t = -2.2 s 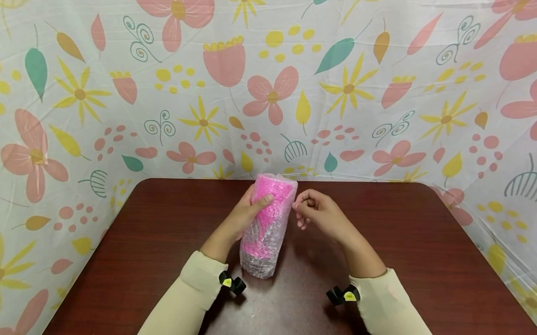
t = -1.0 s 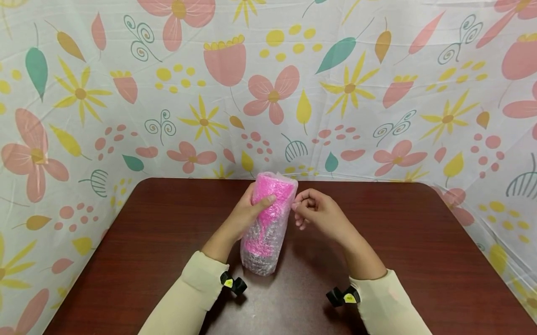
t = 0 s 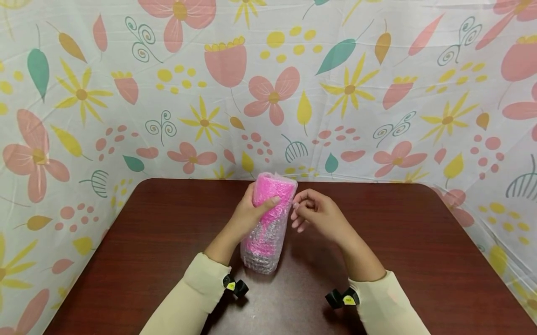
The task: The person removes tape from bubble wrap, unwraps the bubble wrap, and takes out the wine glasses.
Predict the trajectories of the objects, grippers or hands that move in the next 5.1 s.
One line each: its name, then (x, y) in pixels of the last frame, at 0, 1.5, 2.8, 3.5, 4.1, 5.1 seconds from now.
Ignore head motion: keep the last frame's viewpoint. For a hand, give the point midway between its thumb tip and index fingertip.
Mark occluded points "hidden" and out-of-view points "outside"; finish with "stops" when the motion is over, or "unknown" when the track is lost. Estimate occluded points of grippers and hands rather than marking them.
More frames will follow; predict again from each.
pink wine glasses in bubble wrap: (268, 223) (271, 222) (268, 213) stops

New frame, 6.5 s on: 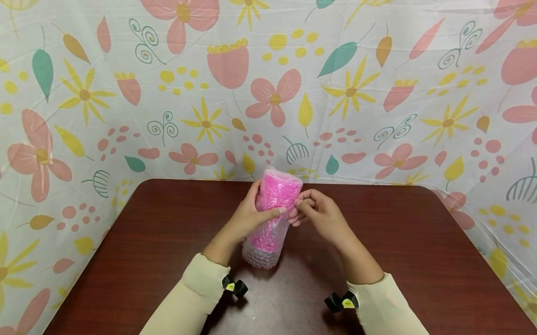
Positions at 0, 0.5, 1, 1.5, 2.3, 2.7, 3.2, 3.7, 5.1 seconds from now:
left hand: (284, 191) (282, 189) (282, 190) (282, 191) (271, 180) (278, 184) (285, 194) (280, 192) (279, 190)

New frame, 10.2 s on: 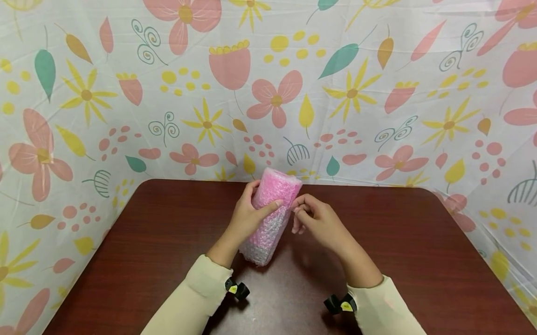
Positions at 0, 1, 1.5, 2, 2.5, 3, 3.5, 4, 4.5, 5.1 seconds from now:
left hand: (280, 190) (284, 192) (288, 198) (287, 196) (282, 193) stops

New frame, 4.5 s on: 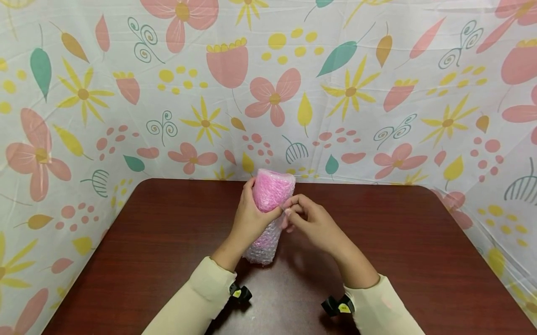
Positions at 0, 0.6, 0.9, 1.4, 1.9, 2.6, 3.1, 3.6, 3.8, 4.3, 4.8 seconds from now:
pink wine glasses in bubble wrap: (268, 217) (270, 217) (271, 218) (271, 217) (267, 215) (267, 218) (273, 223) (281, 229) (281, 230) (283, 232) (275, 233)
left hand: (278, 192) (279, 193) (281, 194) (281, 194) (276, 190) (276, 189) (280, 194) (282, 202) (281, 205) (280, 207) (265, 200)
right hand: (293, 211) (295, 212) (294, 212) (294, 212) (293, 208) (294, 211) (296, 208) (295, 206) (290, 209) (286, 209) (273, 213)

